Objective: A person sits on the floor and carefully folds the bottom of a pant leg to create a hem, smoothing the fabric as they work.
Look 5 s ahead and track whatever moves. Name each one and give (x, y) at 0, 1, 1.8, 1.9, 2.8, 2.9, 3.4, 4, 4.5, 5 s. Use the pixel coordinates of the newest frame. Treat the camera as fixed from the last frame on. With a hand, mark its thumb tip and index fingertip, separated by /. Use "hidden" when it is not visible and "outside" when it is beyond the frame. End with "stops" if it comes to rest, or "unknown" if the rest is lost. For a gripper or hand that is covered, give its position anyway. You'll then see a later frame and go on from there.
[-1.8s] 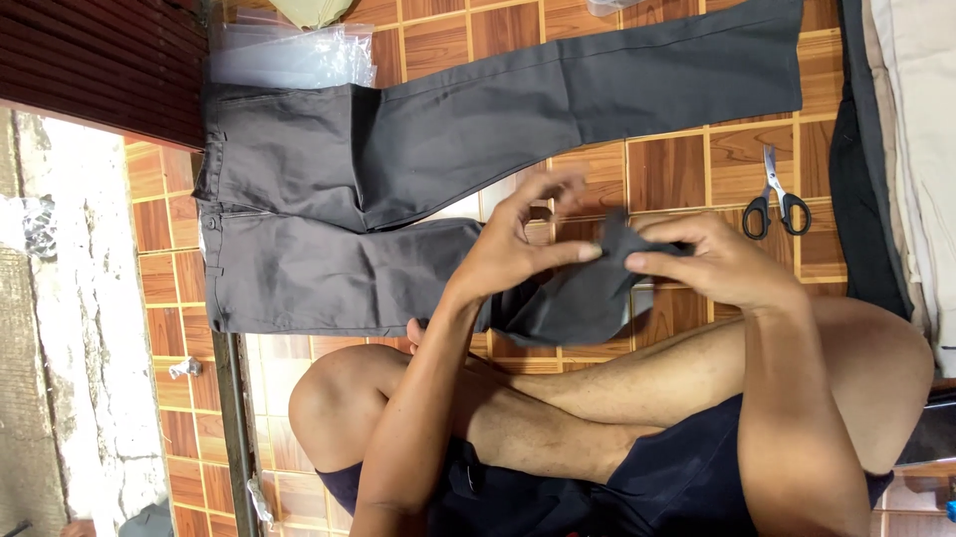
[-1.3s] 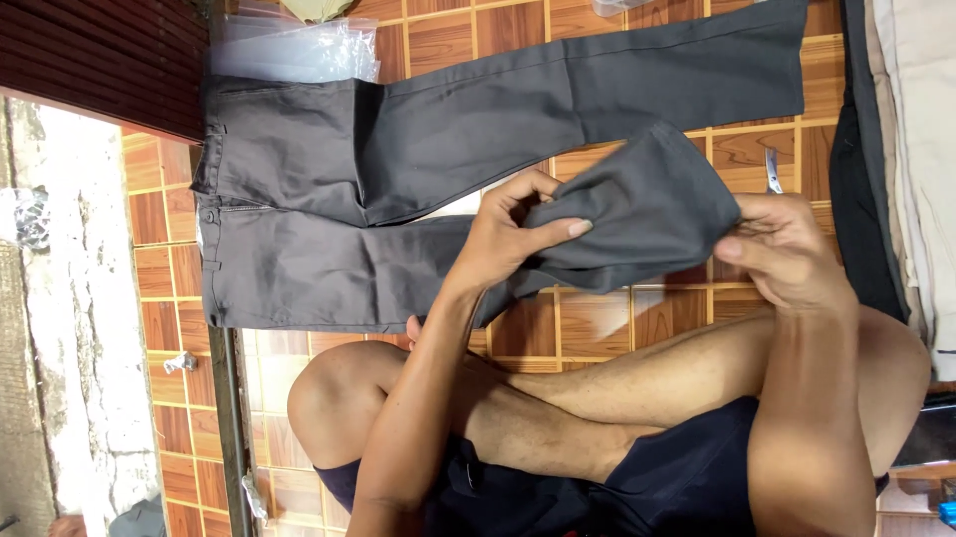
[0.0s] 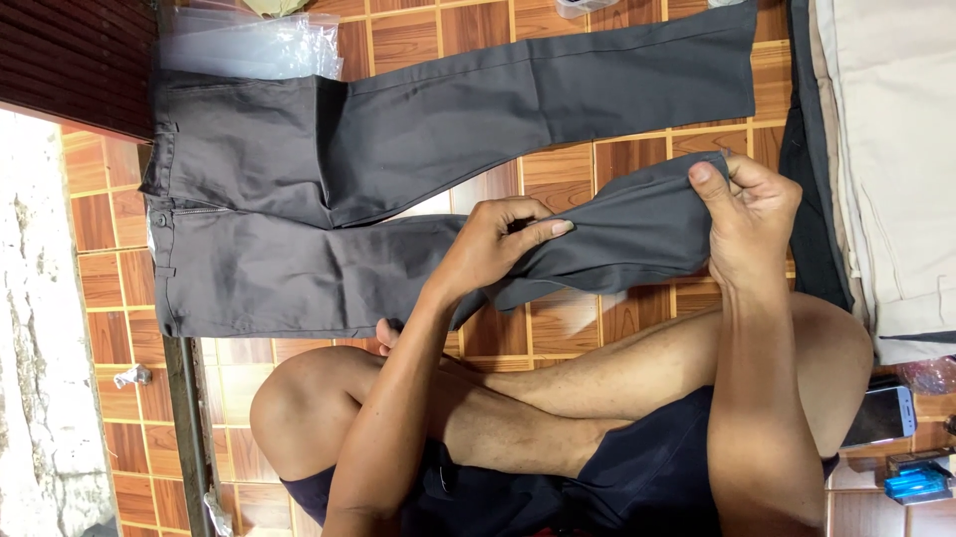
dark gray trousers: (381, 191) (355, 241) (365, 296) (343, 296) (385, 254) (381, 253) (364, 245) (385, 226) stops
left hand: (565, 228)/(561, 236) (564, 327)/(552, 355) (579, 285)/(556, 216) (577, 222)/(553, 177) (483, 288)/(481, 276) (473, 284)/(472, 277) (467, 295)/(470, 289) (469, 282)/(466, 279) (474, 279)/(469, 277) (462, 270)/(466, 281)
right hand: (693, 167)/(692, 173) (752, 321)/(756, 317) (634, 340)/(658, 315) (604, 313)/(620, 287) (512, 296)/(519, 286) (508, 294)/(512, 286) (499, 250)/(503, 255) (509, 315)/(521, 298) (490, 240)/(495, 250) (477, 286)/(491, 266)

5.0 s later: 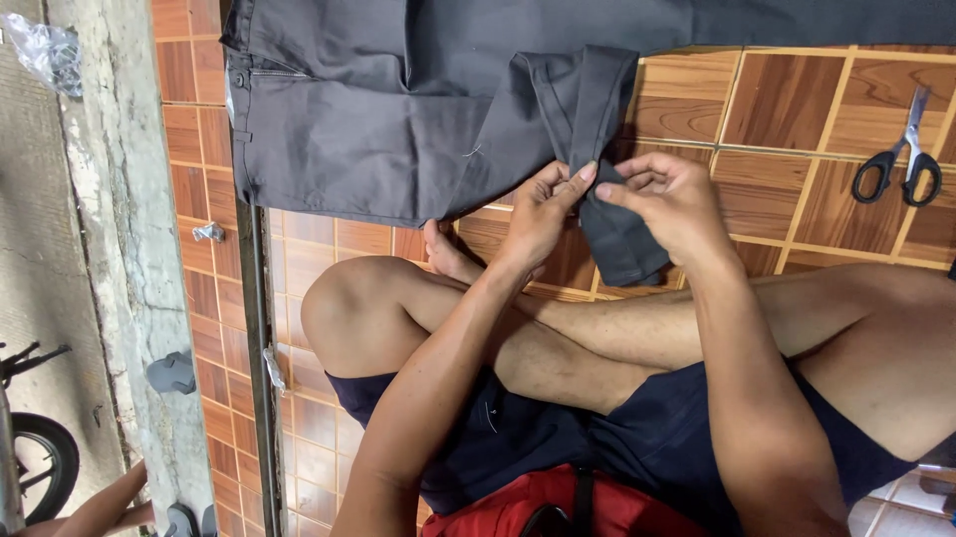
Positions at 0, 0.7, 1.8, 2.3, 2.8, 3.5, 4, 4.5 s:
dark gray trousers: (496, 92) (494, 99) (514, 97) (495, 60) (492, 60) (494, 49) (487, 53) (484, 52)
left hand: (583, 170)/(583, 185) (587, 168)/(584, 168) (468, 102)/(469, 94) (434, 101)/(403, 28) (581, 147)/(574, 149) (570, 149)/(580, 159) (608, 148)/(581, 147) (567, 124)/(548, 142)
right hand: (601, 192)/(621, 172) (633, 164)/(631, 159) (771, 210)/(777, 169) (658, 175)/(654, 147) (634, 172)/(640, 158) (611, 130)/(620, 125) (623, 107)/(623, 96) (618, 127)/(624, 109)

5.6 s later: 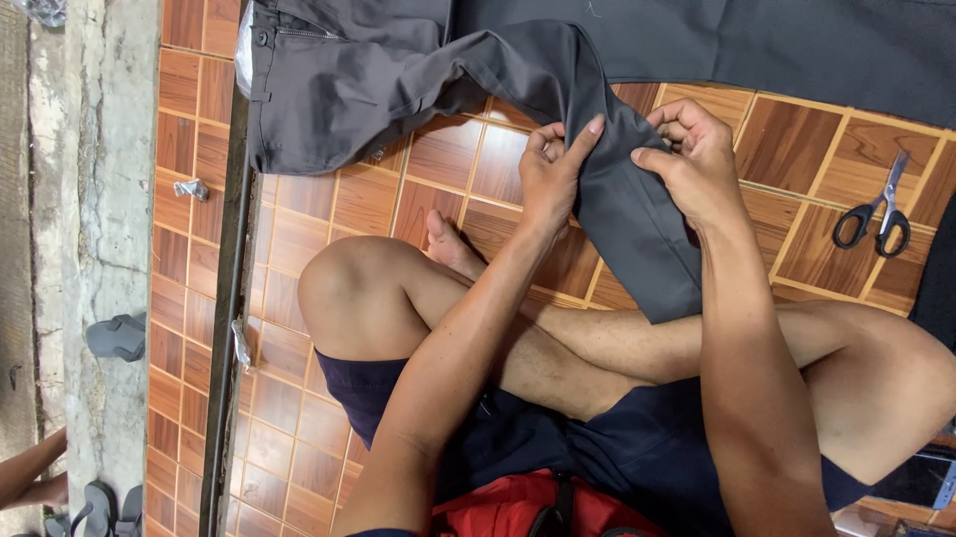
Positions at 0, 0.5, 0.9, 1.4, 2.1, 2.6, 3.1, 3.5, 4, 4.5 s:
dark gray trousers: (523, 63) (521, 61) (520, 75) (523, 77) (508, 81) (507, 90) (507, 91) (513, 95) (501, 100) (489, 106)
left hand: (593, 128)/(572, 130) (575, 125)/(562, 126) (586, 127)/(589, 122) (577, 122)/(572, 137) (531, 132)/(536, 89) (522, 155)/(486, 150) (569, 154)/(558, 160) (576, 152)/(574, 157) (530, 125)/(509, 154) (524, 153)/(532, 154)
right hand: (637, 158)/(650, 128) (641, 123)/(642, 123) (633, 118)/(627, 126) (629, 148)/(627, 137) (624, 152)/(625, 137) (642, 144)/(639, 142) (635, 172)/(633, 161) (618, 143)/(617, 158) (612, 182)/(621, 163) (587, 160)/(605, 135)

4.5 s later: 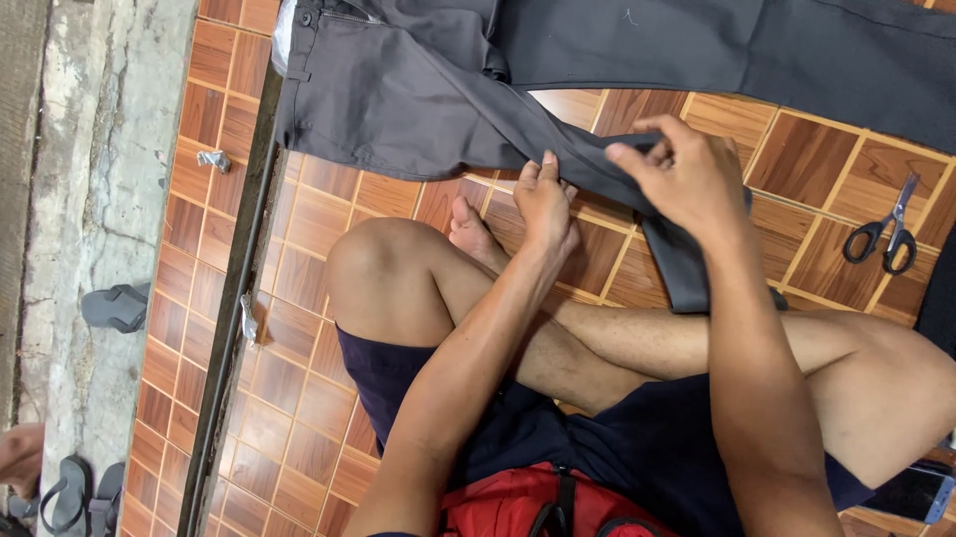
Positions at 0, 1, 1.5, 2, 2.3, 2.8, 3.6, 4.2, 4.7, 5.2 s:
dark gray trousers: (523, 101) (520, 99) (506, 92) (501, 57) (495, 52) (496, 69) (593, 122) (619, 123) (613, 115) (650, 90)
left hand: (547, 152)/(553, 154) (564, 153)/(571, 151) (522, 125)/(529, 129) (533, 141)/(525, 141) (508, 132)/(507, 135) (503, 102)/(499, 116) (538, 73)/(514, 11) (522, 79)/(517, 17) (645, 183)/(636, 180) (566, 91)/(590, 54)
right hand: (619, 155)/(635, 135) (575, 118)/(588, 111) (561, 125)/(554, 125) (520, 120)/(519, 107) (515, 120)/(514, 112) (576, 151)/(632, 95) (920, 342)/outside outside outside outside

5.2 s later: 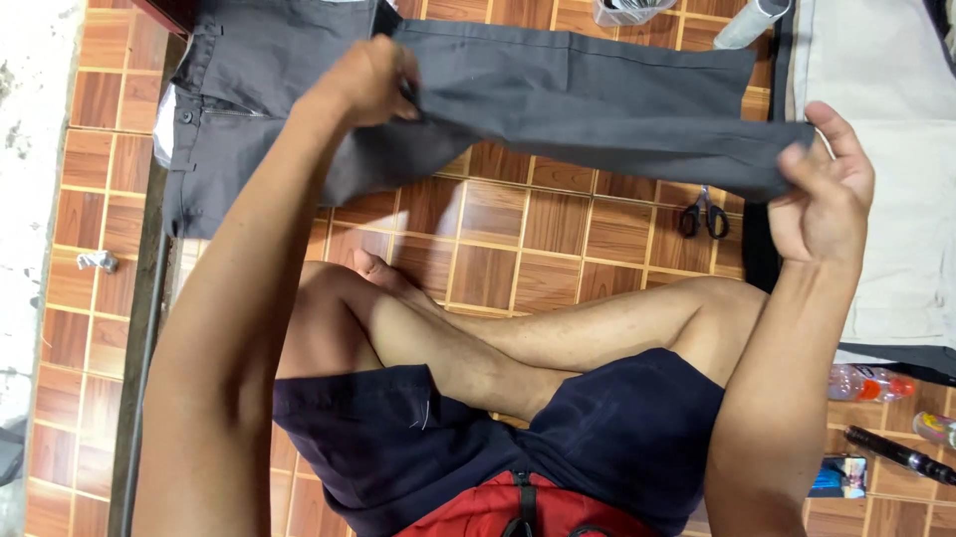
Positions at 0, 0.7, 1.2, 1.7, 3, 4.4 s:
dark gray trousers: (456, 101) (443, 109) (448, 120) (448, 124) (447, 125) (432, 128)
left hand: (403, 118)/(413, 88) (578, 226)/(567, 221) (547, 225)/(547, 223) (547, 222)/(540, 223) (533, 208)/(533, 207) (516, 205)/(516, 216)
right hand: (787, 158)/(815, 106) (593, 242)/(592, 216) (570, 217)/(570, 215) (566, 217)/(574, 214) (572, 215)/(581, 207) (532, 197)/(535, 192)

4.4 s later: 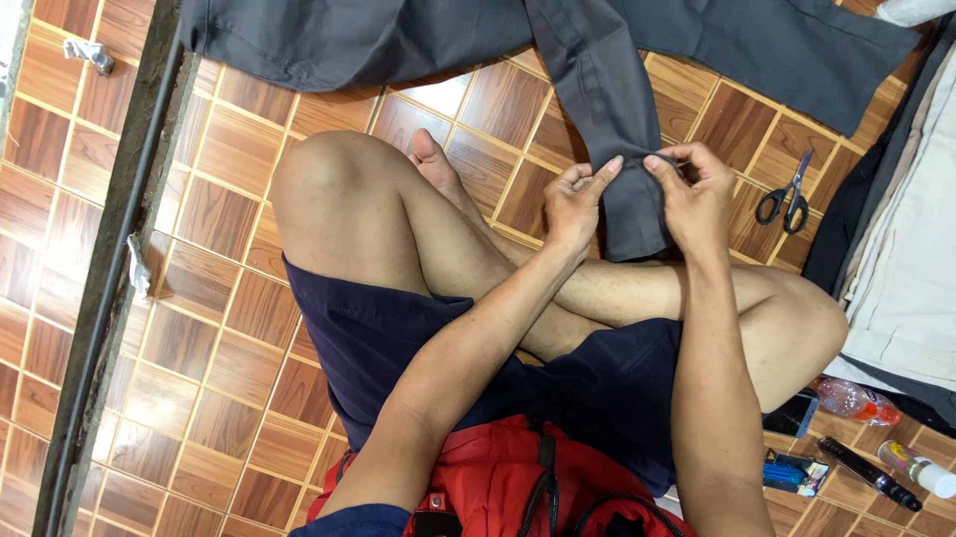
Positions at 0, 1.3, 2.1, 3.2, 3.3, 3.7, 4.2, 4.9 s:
dark gray trousers: (553, 27) (562, 20) (555, 21) (554, 5) (552, 6) (552, 16) (553, 20) (549, 26)
left hand: (614, 161)/(605, 172) (606, 151)/(598, 146) (620, 138)/(610, 142) (621, 104)/(606, 102) (603, 112)/(594, 125) (604, 133)/(609, 135) (604, 111)/(595, 117) (594, 117)/(592, 122)
right hand: (647, 160)/(653, 155) (710, 127)/(701, 134) (653, 135)/(665, 142) (638, 128)/(652, 137) (654, 132)/(672, 140) (644, 108)/(650, 121) (648, 131)/(659, 144) (649, 102)/(662, 132)

